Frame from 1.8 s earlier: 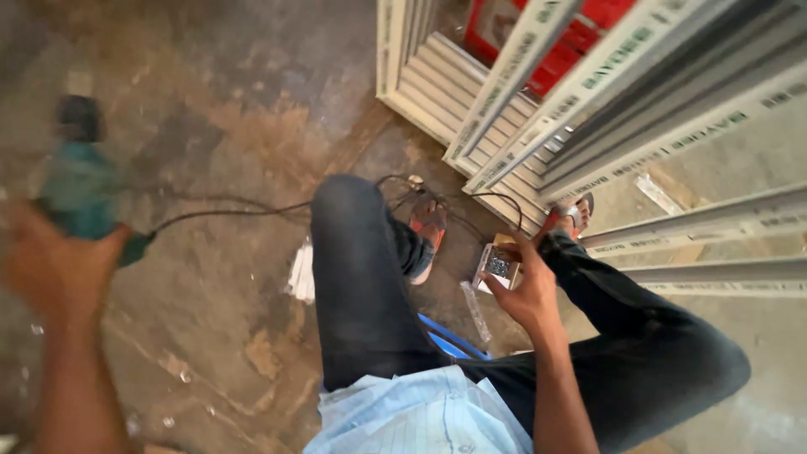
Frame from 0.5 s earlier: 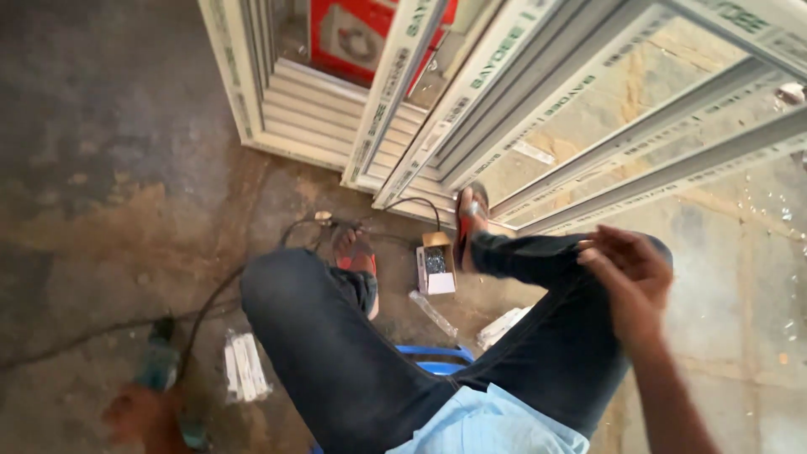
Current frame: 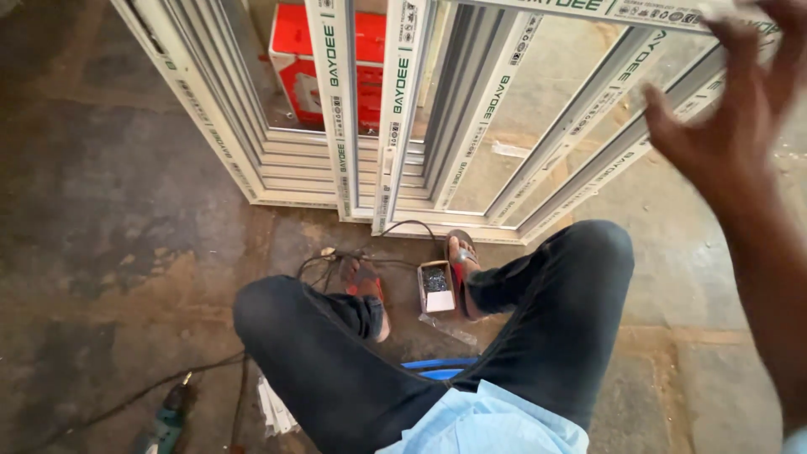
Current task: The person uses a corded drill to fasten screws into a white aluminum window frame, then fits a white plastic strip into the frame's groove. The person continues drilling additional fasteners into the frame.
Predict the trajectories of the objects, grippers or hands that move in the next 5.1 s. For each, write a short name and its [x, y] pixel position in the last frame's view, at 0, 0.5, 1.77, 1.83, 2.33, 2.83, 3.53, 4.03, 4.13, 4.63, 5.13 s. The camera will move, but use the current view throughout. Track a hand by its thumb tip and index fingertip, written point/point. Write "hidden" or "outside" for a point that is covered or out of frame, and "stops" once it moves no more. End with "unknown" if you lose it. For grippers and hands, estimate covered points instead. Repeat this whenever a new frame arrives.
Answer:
stack of white window sashes: [530, 101] hidden [470, 90] [469, 91] [463, 95] [457, 98] [445, 114] [443, 124] [440, 121] [426, 120] [381, 123]
left hand: [271, 416]/[225, 422] outside outside outside outside outside/[264, 450] [415, 150]/[391, 118] [405, 87]/[429, 67] [408, 91]/[427, 71] [388, 118]/[399, 92] [234, 146]/[264, 112]

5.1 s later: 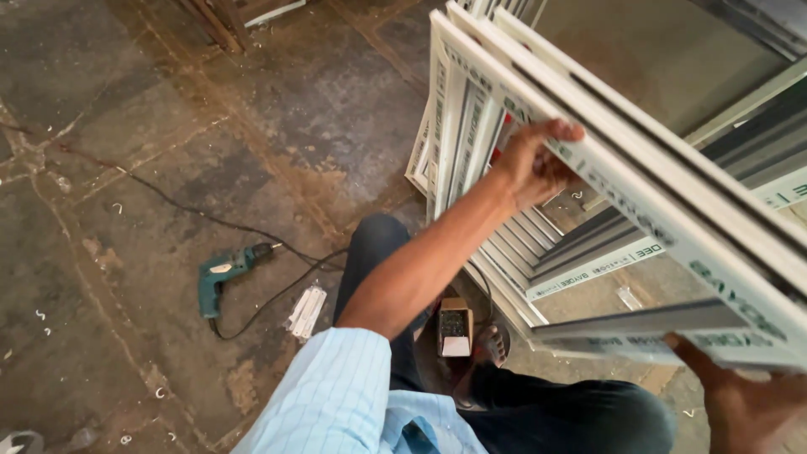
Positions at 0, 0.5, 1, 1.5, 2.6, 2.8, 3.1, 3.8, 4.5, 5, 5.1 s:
stack of white window sashes: [586, 214] [535, 139] [443, 103] [435, 108] [469, 119] stops
single white window sash: [719, 221] [719, 221] [719, 221] [719, 221] [719, 221] [719, 221] [719, 221] [751, 312] [721, 318] [670, 332] [655, 329]
left hand: [576, 138]/[588, 138] [512, 16]/[531, 21] outside outside [431, 276]/[435, 261] [437, 265]/[444, 253] [438, 262]/[443, 251] [437, 289]/[439, 283] [422, 287]/[425, 279] [427, 287]/[433, 279] [429, 284]/[436, 274]
right hand: [673, 340]/[732, 322] [599, 237]/[710, 212] [506, 174]/[589, 145] [498, 158]/[572, 136] [561, 271]/[580, 257] [635, 338]/[643, 335] [723, 370]/[727, 369] [681, 281]/[739, 294] [714, 300]/[756, 303] [736, 317]/[770, 327] [738, 317]/[771, 329]

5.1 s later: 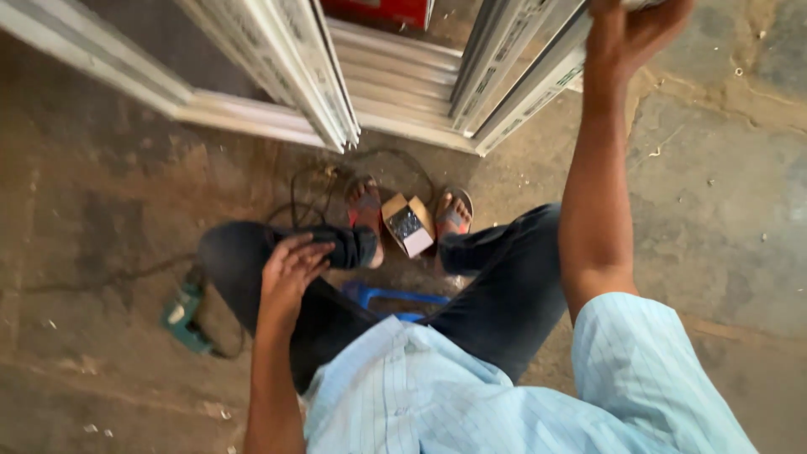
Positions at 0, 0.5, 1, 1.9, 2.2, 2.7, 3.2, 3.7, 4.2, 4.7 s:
single white window sash: [542, 82] [438, 74] stops
white plastic window latch: hidden hidden hidden [583, 232] [578, 217] [603, 221] [649, 151] [386, 175] [390, 165] [347, 151]
clear plastic wrapper: hidden hidden hidden [583, 232] [577, 217] [603, 221] [649, 153] [392, 179] [399, 168] [501, 145]
left hand: [306, 257]/[310, 235] [325, 218]/[320, 200] [374, 201]/[373, 187] [376, 208]/[376, 202] [389, 200]/[388, 193] [394, 200]/[393, 193] [420, 177]/[421, 141] [351, 153]/[362, 149] [349, 151]/[353, 145] [306, 153]/[306, 147]
right hand: outside [572, 36]/[615, 13] [500, 106]/[509, 83] [584, 268]/[603, 270] [562, 230]/[566, 242] [580, 234]/[578, 239] [641, 200]/[628, 198] [423, 202]/[420, 192] [445, 187]/[450, 174] [546, 166]/[553, 162]

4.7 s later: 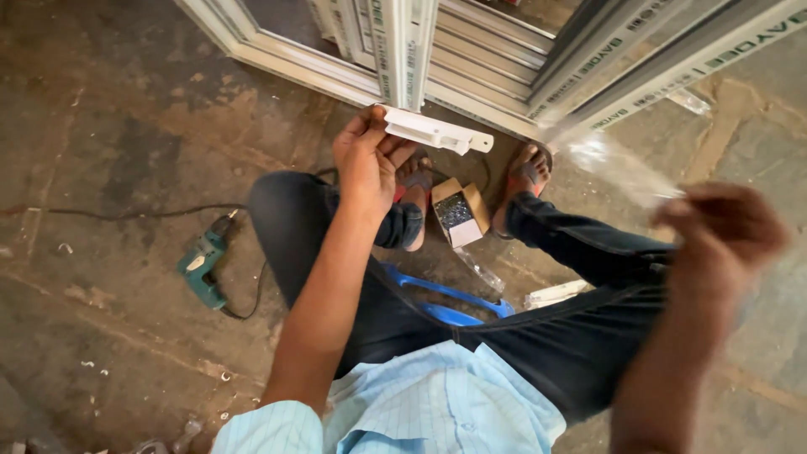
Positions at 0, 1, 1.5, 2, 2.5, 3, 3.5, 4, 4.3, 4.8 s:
white plastic window latch: [434, 131] [443, 220] [431, 233] [464, 234] [464, 230] [468, 227] [697, 8] outside outside outside
clear plastic wrapper: [615, 166] [735, 329] [735, 329] [735, 329] [735, 329] [735, 329] hidden hidden hidden hidden
left hand: [380, 120]/[382, 113] [449, 175]/[446, 175] [450, 185]/[450, 186] [418, 151]/[436, 146] [419, 149]/[437, 143] [419, 150]/[433, 146] [420, 157]/[427, 149] [412, 146]/[420, 141] [413, 145]/[421, 139] [407, 144]/[416, 137]
right hand: [671, 206]/[684, 204] [456, 221]/[450, 199] [440, 235]/[435, 198] [484, 241]/[465, 217] [485, 237]/[471, 211] [485, 234]/[476, 205] [676, 23]/[713, 25] outside outside outside

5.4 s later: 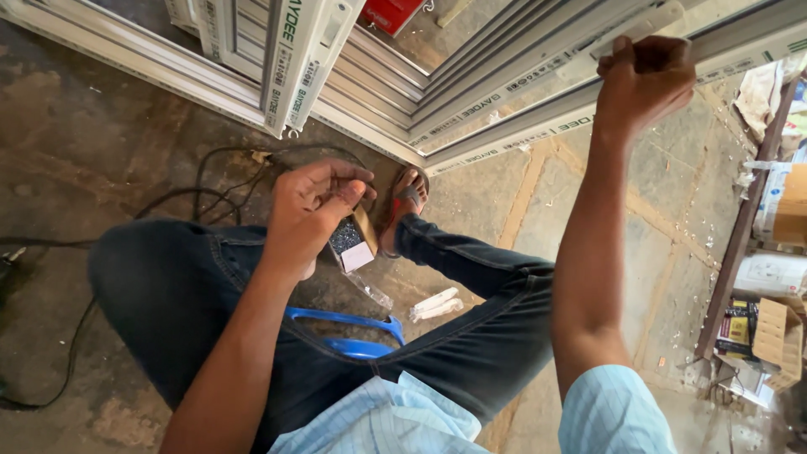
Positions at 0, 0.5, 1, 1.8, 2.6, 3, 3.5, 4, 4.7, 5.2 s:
teal corded drill: outside outside outside outside outside outside outside outside [353, 350] [486, 367]
white plastic window latch: [624, 40] [638, 28] [616, 31] hidden hidden hidden hidden hidden hidden [560, 89]
left hand: [362, 187]/[370, 180] [363, 188]/[371, 181] [369, 190]/[374, 183] [175, 245]/[175, 236] [36, 338]/outside [112, 308]/[99, 315] outside outside [362, 198]/[354, 229] [661, 371]/[562, 389]
right hand: [629, 44]/[636, 50] [638, 33]/[637, 48] [625, 28]/[638, 43] [481, 243]/[484, 235] [460, 219]/[468, 215] [437, 205]/[444, 198] [438, 215]/[444, 203] [453, 238]/[459, 224] [442, 234]/[443, 222] [397, 291]/[395, 220]

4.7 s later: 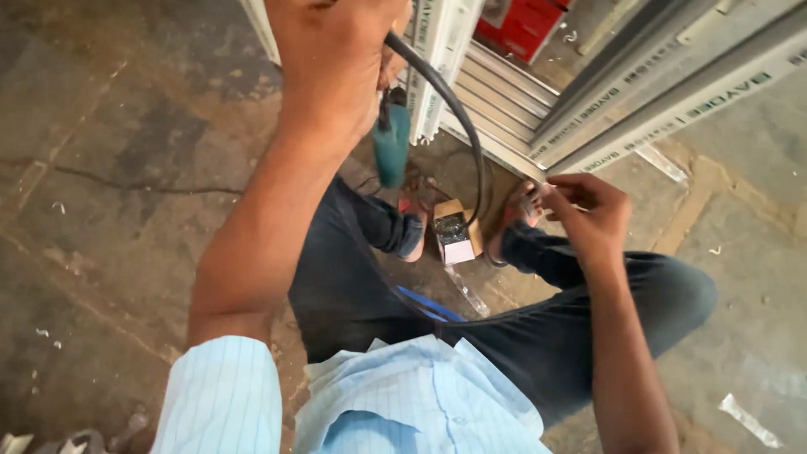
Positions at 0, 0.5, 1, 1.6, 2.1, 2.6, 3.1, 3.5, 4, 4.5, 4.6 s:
teal corded drill: [391, 141] [465, 225] [498, 216] [549, 214] [505, 250] [457, 297] [444, 261] [450, 249] [452, 267] [703, 328] [706, 331]
left hand: outside/[404, 10] [689, 43]/[579, 141] outside/[582, 38] [498, 110]/[489, 87] [478, 215]/[499, 229] [461, 225]/[461, 237] [488, 203]/[491, 192] [506, 192]/[504, 186] [539, 63]/[535, 70] [458, 158]/[452, 165] [453, 182]/[449, 186]
right hand: [549, 192]/[554, 182] [485, 234]/[496, 161] [515, 216]/[523, 208] [592, 233]/[614, 224] [571, 246]/[582, 230] [543, 291]/[569, 270] [539, 324]/[593, 291] [514, 301]/[529, 233] [521, 341]/[537, 267] [643, 350]/[661, 292] [657, 343]/[671, 281]

